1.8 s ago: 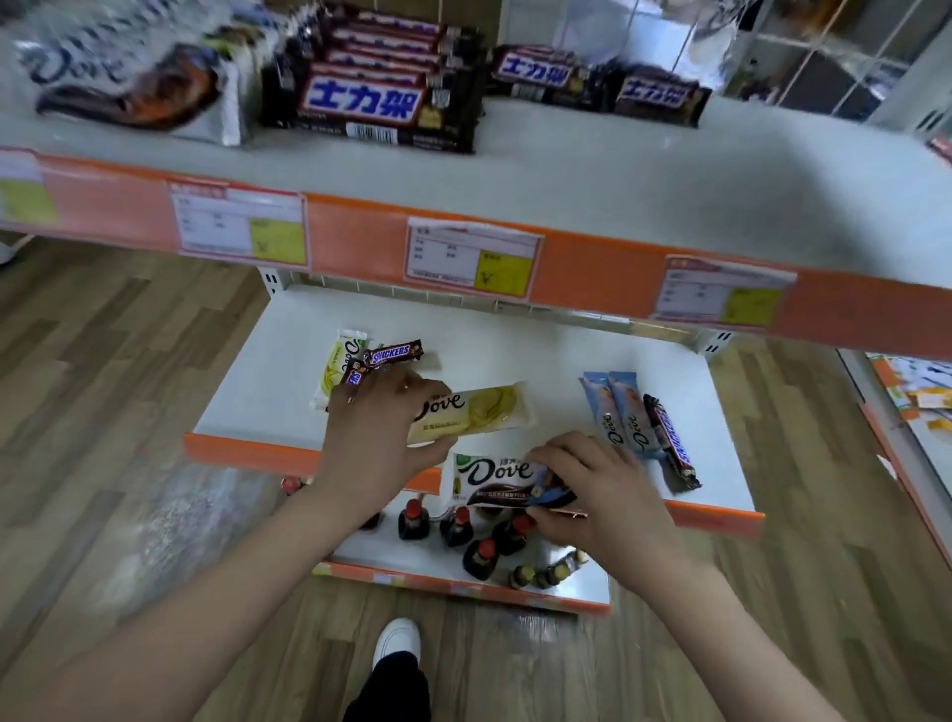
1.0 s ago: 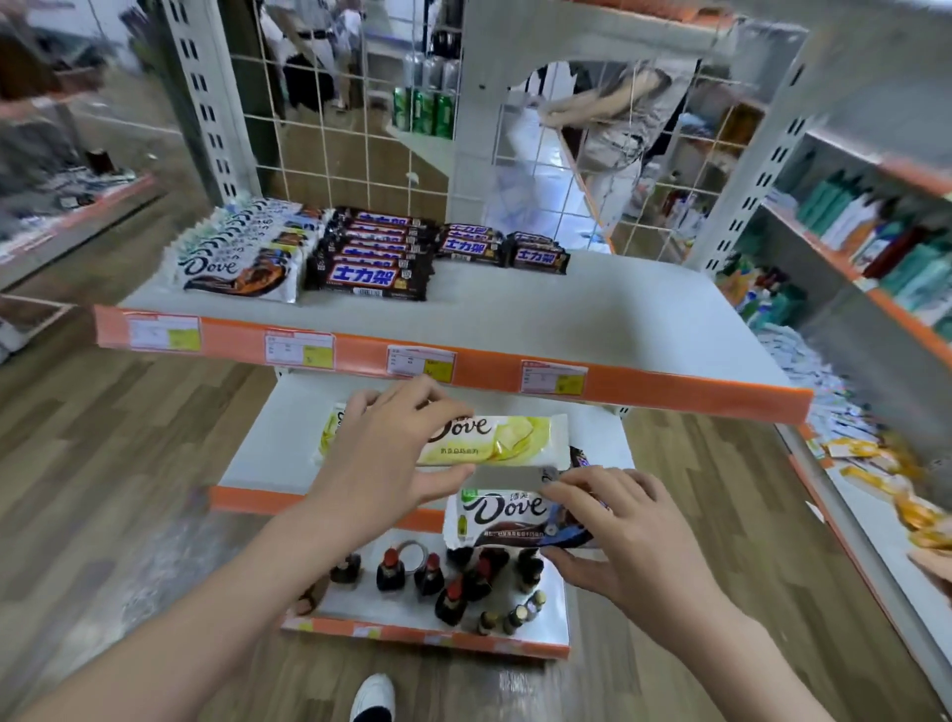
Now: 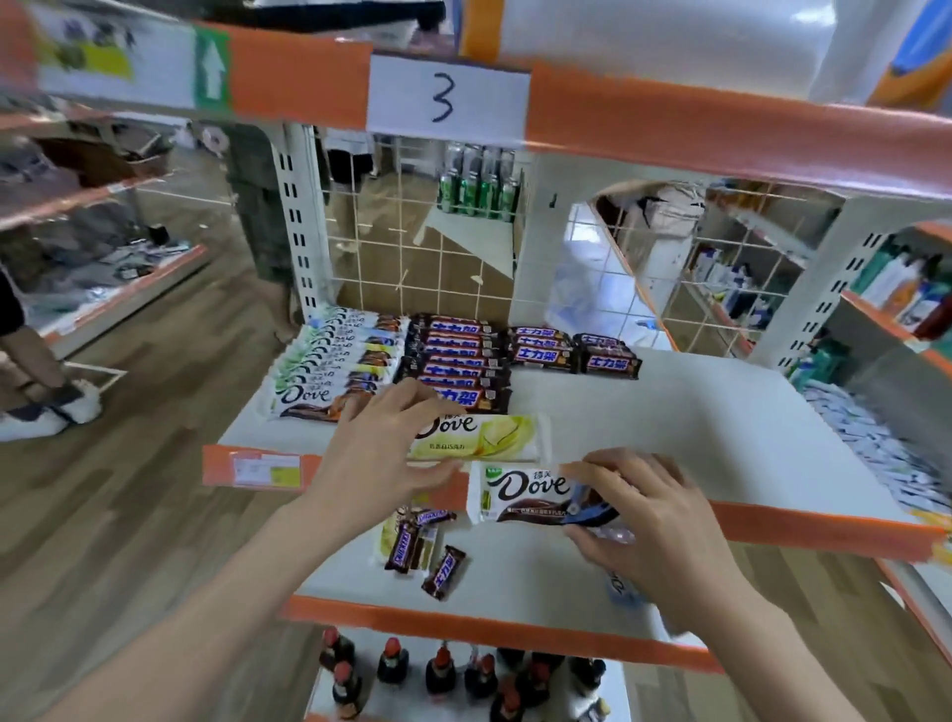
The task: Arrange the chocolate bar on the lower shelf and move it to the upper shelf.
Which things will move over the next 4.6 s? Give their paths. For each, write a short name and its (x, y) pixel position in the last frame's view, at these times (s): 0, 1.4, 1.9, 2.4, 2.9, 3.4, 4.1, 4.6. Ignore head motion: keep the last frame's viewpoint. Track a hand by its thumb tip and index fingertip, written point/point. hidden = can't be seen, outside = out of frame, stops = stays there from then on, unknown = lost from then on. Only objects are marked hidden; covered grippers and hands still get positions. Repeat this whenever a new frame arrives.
yellow and white Dove bar: (470, 438) (330, 407) (323, 405) (273, 397) (273, 397) (273, 397) hidden hidden
white and brown Dove bar: (541, 496) (402, 373) (386, 386) (337, 409) (321, 413) (320, 412) (310, 411) (310, 411)
left hand: (457, 463)/(461, 413) (313, 424)/(319, 388) (311, 419)/(317, 383) (286, 434)/(286, 363) (279, 424)/(279, 369) (300, 414)/(301, 370) (451, 451)/(453, 409) (560, 530)/(563, 487)
right hand: (568, 522)/(570, 474) (397, 391)/(409, 356) (383, 404)/(394, 367) (341, 427)/(349, 388) (318, 428)/(329, 399) (338, 417)/(357, 390) (532, 460)/(530, 436) (683, 545)/(673, 515)

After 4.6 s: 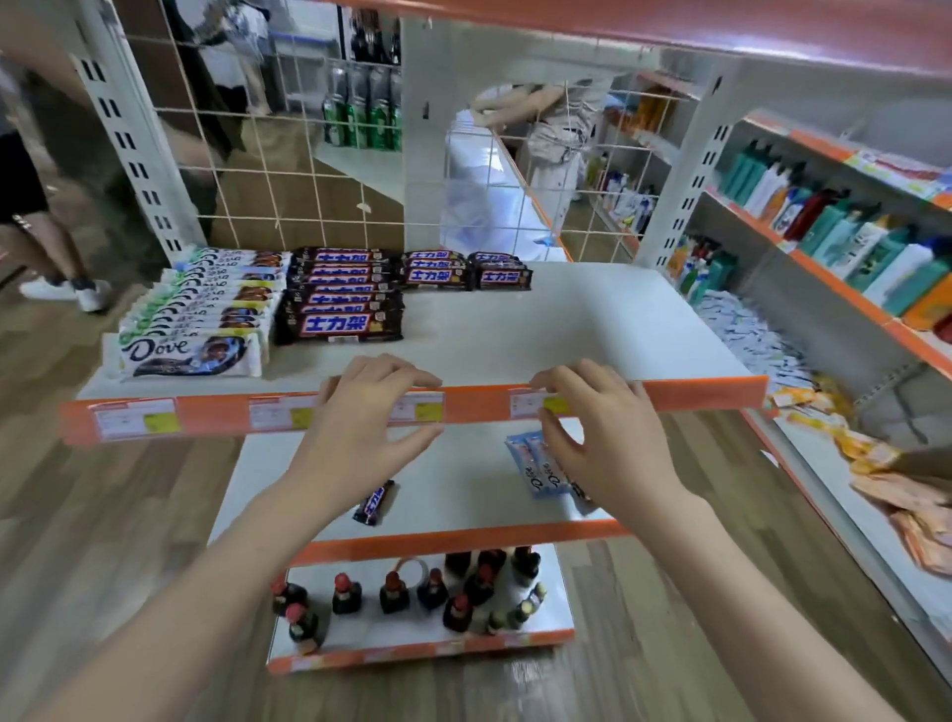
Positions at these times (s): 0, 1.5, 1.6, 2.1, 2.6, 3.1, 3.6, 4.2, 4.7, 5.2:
blue and pink Dove bar: (530, 463) (530, 463) (530, 463) (530, 463) (526, 463) (501, 461) (495, 466) (501, 470) (498, 469) (506, 477)
blue and pink Dove bar: (552, 460) (552, 460) (552, 460) (552, 460) (549, 464) (520, 476) (512, 495) (516, 491) (520, 491) (524, 509)
left hand: (440, 421)/(441, 383) (522, 529)/(521, 506) (522, 526)/(520, 505) (540, 508)/(538, 482) (537, 493)/(536, 478) (501, 478)/(500, 478) (497, 482)/(486, 467) (502, 479)/(492, 462) (491, 485)/(484, 464) (498, 494)/(491, 469)
right hand: (550, 414)/(539, 391) (579, 546)/(568, 529) (570, 542)/(559, 526) (564, 512)/(552, 486) (551, 513)/(550, 500) (527, 483)/(518, 469) (521, 498)/(510, 475) (518, 499)/(513, 478) (532, 502)/(527, 483) (543, 534)/(540, 504)

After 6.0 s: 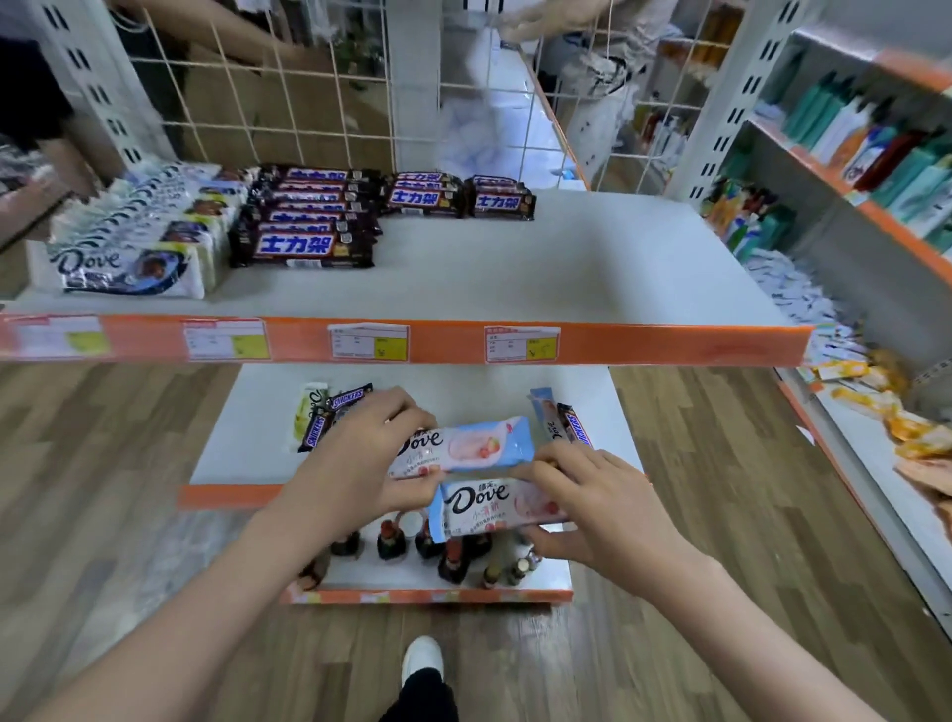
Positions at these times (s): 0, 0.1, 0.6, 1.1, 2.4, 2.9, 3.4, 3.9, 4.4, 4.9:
blue and pink Dove bar: (458, 448) (446, 442) (328, 387) (91, 315) (48, 240) (12, 234) outside outside outside hidden
blue and pink Dove bar: (498, 506) (492, 500) (422, 464) (259, 391) (194, 315) (190, 310) (147, 295) (158, 307) (160, 291) (134, 282)
left hand: (436, 482)/(429, 434) (428, 471)/(413, 425) (324, 426)/(313, 375) (122, 363)/(118, 318) (98, 299)/(96, 246) (74, 287)/(72, 249) outside/(24, 238) (38, 286)/(35, 259) (31, 261)/(41, 248) (203, 302)/(199, 282)
right hand: (533, 532)/(528, 480) (527, 525)/(522, 471) (450, 490)/(449, 429) (262, 404)/(266, 350) (180, 324)/(179, 268) (161, 311)/(176, 266) (109, 302)/(120, 250) (137, 290)/(158, 270) (146, 280)/(158, 254) (303, 311)/(307, 285)

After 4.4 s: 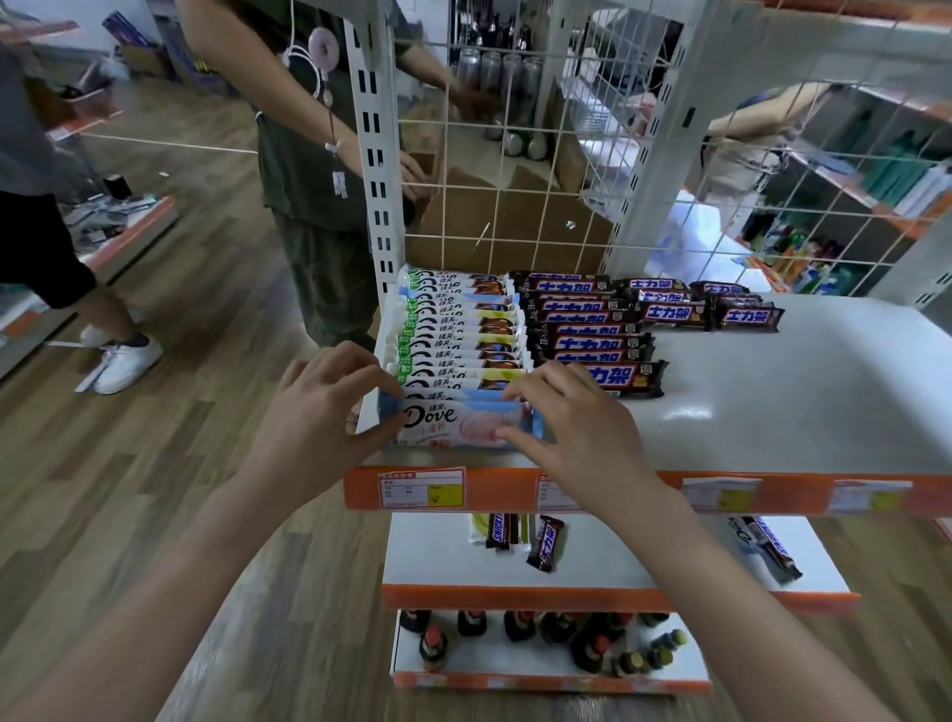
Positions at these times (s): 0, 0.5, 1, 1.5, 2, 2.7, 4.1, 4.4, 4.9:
small Snickers bar: (500, 529) (500, 529) (500, 529) (500, 529) (500, 529) (500, 529) (520, 525) (556, 535) (574, 536)
small Snickers bar: (546, 542) (546, 542) (546, 542) (546, 542) (546, 542) (546, 542) (565, 556) (590, 555) (612, 555)
left hand: (407, 418)/(396, 397) (607, 475)/(592, 450) (871, 584)/(864, 556) (938, 657)/(912, 629) (784, 640)/(771, 621) (616, 575)/(609, 563) (518, 536)/(511, 526) (541, 535)/(550, 529) (580, 546)/(561, 531)
right hand: (499, 431)/(508, 403) (705, 484)/(709, 457) outside outside (836, 649)/(835, 638) (657, 595)/(647, 582) (572, 557)/(561, 537) (593, 558)/(585, 531) (615, 565)/(610, 544)

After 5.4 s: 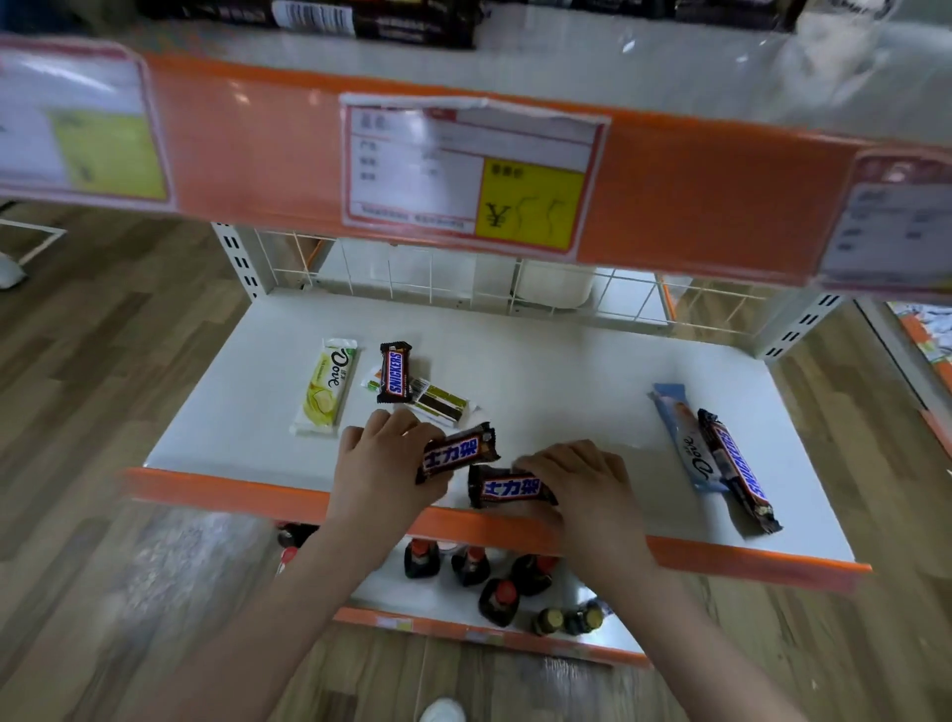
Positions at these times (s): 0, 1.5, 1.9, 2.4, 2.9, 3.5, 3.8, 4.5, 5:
small Snickers bar: (454, 453) hidden outside outside outside outside outside stops
small Snickers bar: (510, 487) hidden hidden outside outside outside outside outside outside

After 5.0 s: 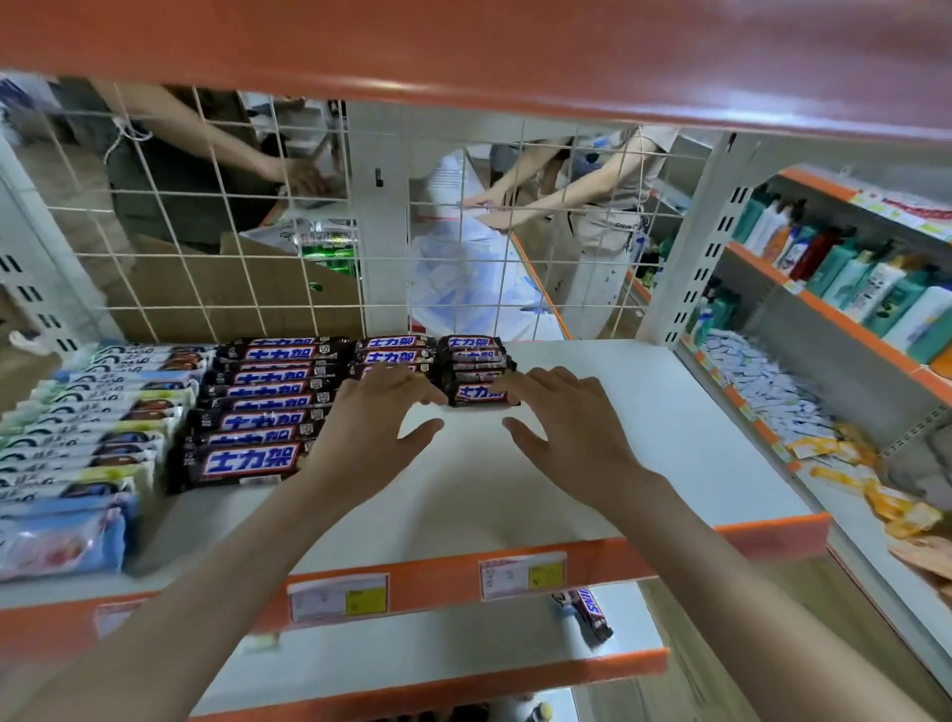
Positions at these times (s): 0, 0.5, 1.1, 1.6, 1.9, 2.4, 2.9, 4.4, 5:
small Snickers bar: hidden (318, 588) (318, 588) (318, 588) (318, 588) (318, 588) (318, 588) (357, 623) (379, 611)
yellow and white Dove bar: hidden hidden (262, 609) (262, 609) (262, 609) (262, 609) (262, 609) (311, 646) (316, 654)
left hand: (436, 418)/(444, 397) (451, 534)/(459, 508) outside outside outside outside (291, 686)/(297, 663) (315, 650)/(315, 609) (321, 653)/(309, 619)
right hand: (509, 418)/(497, 383) (546, 531)/(524, 489) outside outside outside outside (327, 684)/(319, 668) (371, 609)/(370, 602) (375, 605)/(396, 594)

